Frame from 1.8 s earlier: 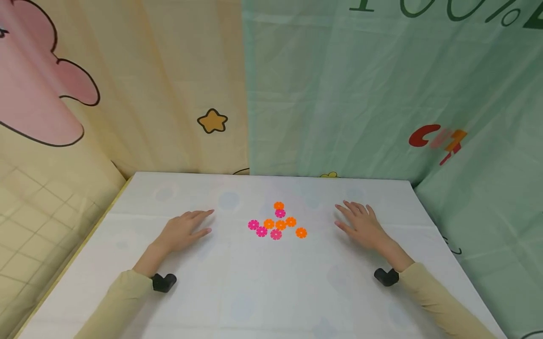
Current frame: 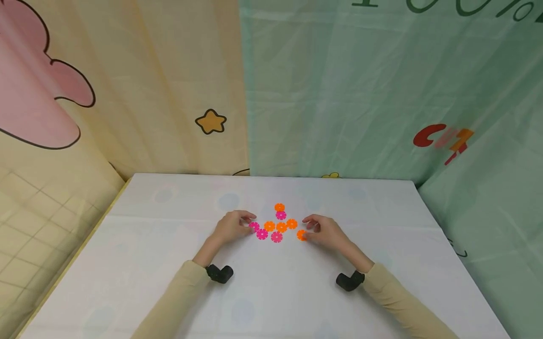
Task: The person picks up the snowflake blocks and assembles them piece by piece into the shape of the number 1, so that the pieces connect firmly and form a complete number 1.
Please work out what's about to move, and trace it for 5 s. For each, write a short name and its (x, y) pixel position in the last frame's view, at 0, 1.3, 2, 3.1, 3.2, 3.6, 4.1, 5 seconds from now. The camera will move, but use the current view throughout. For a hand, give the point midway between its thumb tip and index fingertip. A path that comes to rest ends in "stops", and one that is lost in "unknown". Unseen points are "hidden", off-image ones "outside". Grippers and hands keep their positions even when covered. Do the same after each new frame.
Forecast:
pink snowflake block: (255, 227) (253, 220) (271, 217) (275, 214) (275, 214) (277, 214) stops
orange snowflake block: (302, 234) (302, 229) (290, 210) (284, 209) stops
left hand: (252, 225) (252, 221) (266, 216) (272, 213) (272, 213) (274, 214) (274, 215) (277, 217)
right hand: (302, 231) (301, 230) (290, 210) (286, 210) stops

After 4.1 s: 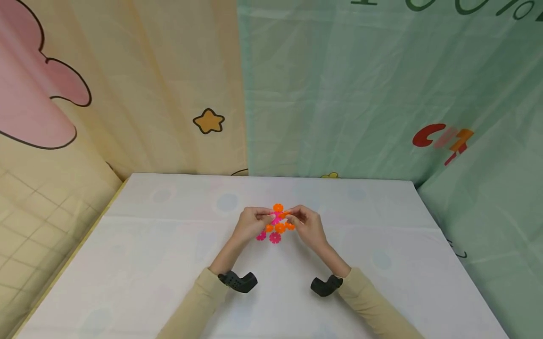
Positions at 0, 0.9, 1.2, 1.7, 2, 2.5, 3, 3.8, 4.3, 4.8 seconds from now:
pink snowflake block: (275, 217) (276, 218) (273, 218) (259, 216) hidden hidden hidden hidden hidden hidden
orange snowflake block: (283, 215) (281, 213) (280, 215) (265, 213) (264, 218) (264, 218) (264, 220) (269, 219) (275, 220) (277, 218)
orange snowflake block: (290, 225) (290, 225) (290, 225) (290, 225) (290, 225) (291, 225) (291, 224) (296, 218) (292, 215) (285, 214)
left hand: (272, 216) (275, 218) (277, 219) (263, 218) (263, 222) (263, 224) (264, 223) (270, 224) (273, 226) (275, 224)

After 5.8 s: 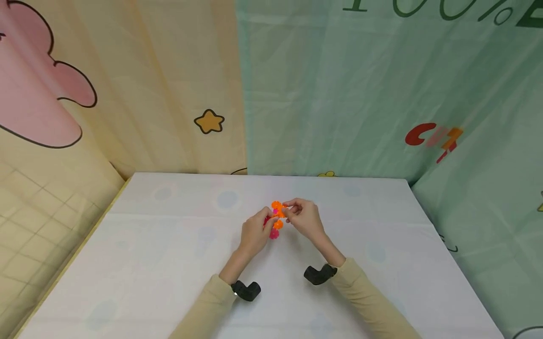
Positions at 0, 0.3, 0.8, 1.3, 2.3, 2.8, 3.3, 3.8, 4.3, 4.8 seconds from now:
orange snowflake block: (275, 215) (274, 215) (270, 216) (267, 217) (252, 217) (251, 217) (250, 217) (251, 218) (256, 222) (258, 222)
orange snowflake block: (281, 211) (280, 212) (276, 214) (274, 215) (261, 212) (259, 212) (258, 211) (259, 212) (265, 215) (267, 214)
orange snowflake block: (278, 225) (278, 225) (278, 225) (278, 225) (278, 225) (277, 224) (279, 223) (279, 217) (278, 209) (276, 209)
left hand: (273, 220) (272, 221) (269, 220) (271, 216) (259, 215) (258, 215) (256, 214) (258, 217) (263, 218) (266, 219)
right hand: (281, 209) (279, 211) (277, 210) (277, 211) (276, 224) (276, 224) (278, 223) (278, 216) (277, 206) (275, 206)

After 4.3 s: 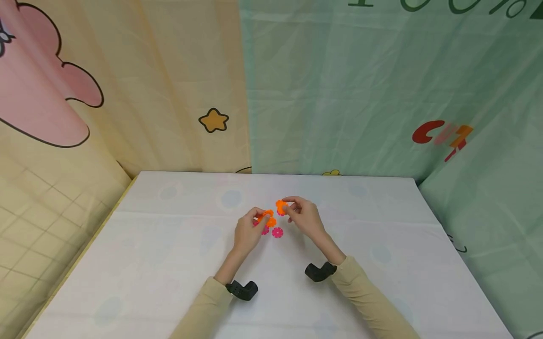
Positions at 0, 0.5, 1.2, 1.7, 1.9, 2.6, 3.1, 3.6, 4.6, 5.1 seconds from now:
orange snowflake block: (282, 208) (280, 208) (279, 209) (281, 209) (282, 210) (284, 210) (281, 210) (279, 209) (276, 210) (268, 209)

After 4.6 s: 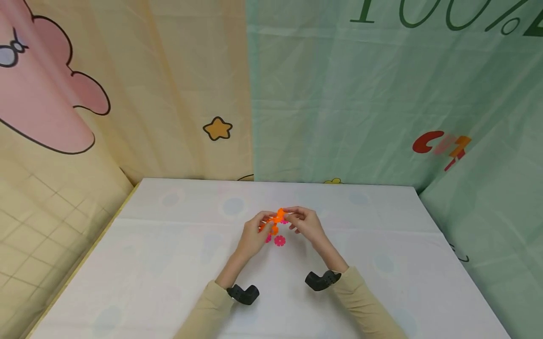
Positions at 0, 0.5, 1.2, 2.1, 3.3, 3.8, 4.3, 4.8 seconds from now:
orange snowflake block: (279, 217) (271, 216) (268, 216) (268, 216) (273, 220) stops

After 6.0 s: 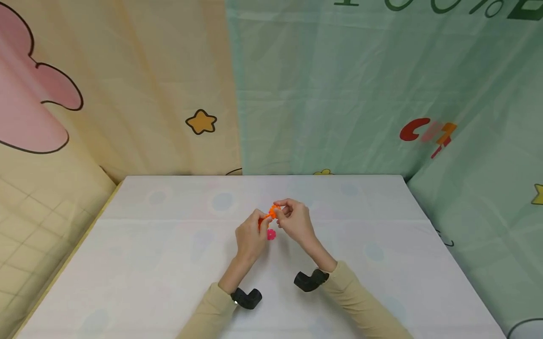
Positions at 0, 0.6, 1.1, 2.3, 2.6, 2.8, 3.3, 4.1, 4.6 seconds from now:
orange snowflake block: (267, 216) (263, 216) (258, 217) (244, 220) (243, 219) (242, 220) (245, 220) (248, 221) hidden
orange snowflake block: (273, 211) (270, 211) (265, 211) (251, 214) (250, 213) (249, 214) (253, 214) (255, 215) (258, 216)
pink snowflake block: (271, 234) (271, 234) (271, 234) (271, 234) (271, 234) (271, 234) (269, 234) (272, 235) (274, 215)
left hand: (266, 220) (263, 219) (259, 217) (251, 216) (249, 217) (249, 216) (253, 217) (254, 220) (256, 220)
right hand: (273, 209) (270, 209) (266, 208) (270, 231) (267, 234) (268, 234) (266, 235) (271, 234) (275, 215)

